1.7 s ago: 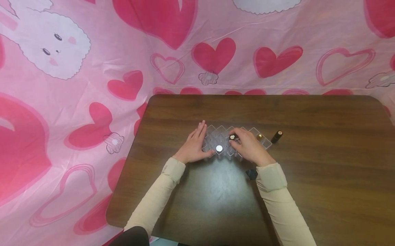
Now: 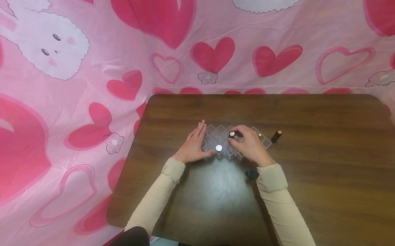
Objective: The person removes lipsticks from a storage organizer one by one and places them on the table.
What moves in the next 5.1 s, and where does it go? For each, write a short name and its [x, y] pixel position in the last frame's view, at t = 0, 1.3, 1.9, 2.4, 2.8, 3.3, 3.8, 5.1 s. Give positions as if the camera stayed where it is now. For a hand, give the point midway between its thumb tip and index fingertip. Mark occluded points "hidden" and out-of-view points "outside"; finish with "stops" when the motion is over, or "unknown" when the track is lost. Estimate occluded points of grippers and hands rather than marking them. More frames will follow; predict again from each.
black lipstick with gold-dot top: [232, 135] [235, 130] [241, 129] [248, 128] [258, 128] [268, 127] [280, 128] [299, 129]
right hand: [230, 137] [234, 132] [239, 130] [247, 129] [257, 128] [269, 126] [282, 125] [302, 124]

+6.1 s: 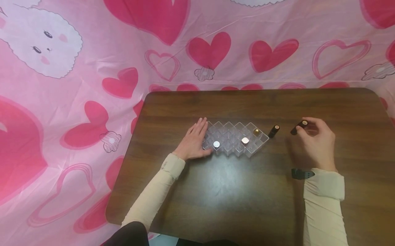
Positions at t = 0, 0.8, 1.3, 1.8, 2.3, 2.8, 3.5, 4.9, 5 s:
black lipstick with gold-dot top: [299, 128] [295, 132] [294, 133] stops
right hand: [304, 122] [299, 127] [299, 128] [298, 128] [297, 129] [297, 129] [297, 128] [280, 122] [276, 122]

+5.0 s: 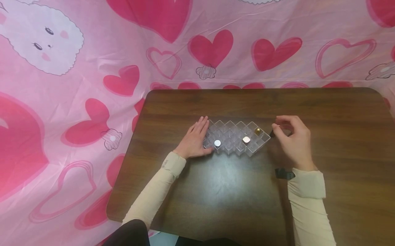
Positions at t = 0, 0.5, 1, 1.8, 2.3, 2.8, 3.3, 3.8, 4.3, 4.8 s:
right hand: [278, 122] [262, 125] [241, 133] [218, 145] stops

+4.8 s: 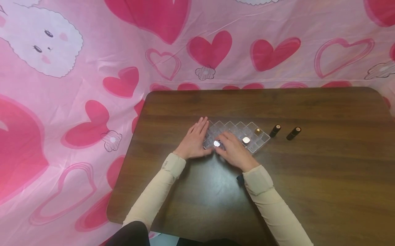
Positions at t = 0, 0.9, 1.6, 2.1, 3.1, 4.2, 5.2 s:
lipstick with round silver top: [217, 144] [218, 144] [218, 144] [217, 143] [217, 138] [224, 134] [241, 131]
right hand: [215, 145] [215, 145] [216, 145] [215, 145] [215, 140] [222, 136] [240, 133]

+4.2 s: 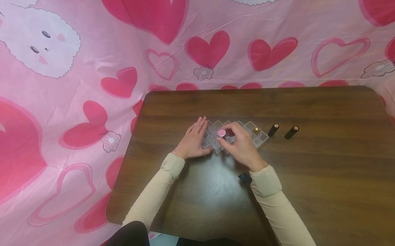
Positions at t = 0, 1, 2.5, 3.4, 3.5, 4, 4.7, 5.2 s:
lipstick with round silver top: [222, 134] [240, 131] [275, 124] [295, 122] [298, 121] [313, 121] [324, 123] [329, 124]
right hand: [220, 136] [238, 132] [274, 124] [295, 121] [299, 121] [312, 120] [323, 120] [329, 123]

